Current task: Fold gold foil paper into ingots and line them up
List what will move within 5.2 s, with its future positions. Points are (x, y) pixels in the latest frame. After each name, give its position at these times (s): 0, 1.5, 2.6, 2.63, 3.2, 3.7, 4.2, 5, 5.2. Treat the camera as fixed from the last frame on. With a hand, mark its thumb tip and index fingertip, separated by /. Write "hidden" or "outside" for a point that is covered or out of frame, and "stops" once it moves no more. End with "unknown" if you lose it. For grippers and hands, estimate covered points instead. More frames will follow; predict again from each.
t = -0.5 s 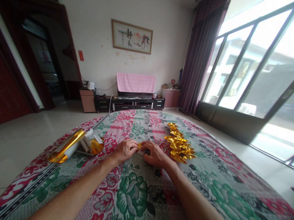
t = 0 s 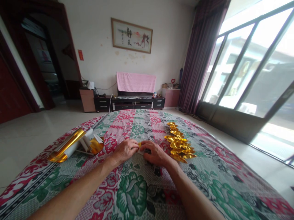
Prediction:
right hand: (147, 155)/(140, 152) (141, 147)/(140, 150) stops

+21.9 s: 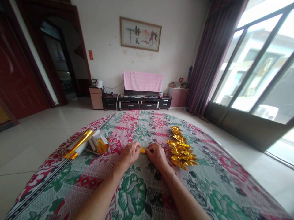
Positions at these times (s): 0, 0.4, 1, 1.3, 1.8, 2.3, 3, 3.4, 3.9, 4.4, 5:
right hand: (147, 150)/(147, 153) (148, 150)/(148, 154) (147, 150)/(145, 152) (146, 149)/(145, 151) (147, 149)/(145, 151) (147, 150)/(145, 151) (147, 150)/(145, 152) (149, 152)/(145, 149) (150, 148)/(147, 146) (150, 146)/(147, 145) (147, 147)/(145, 142)

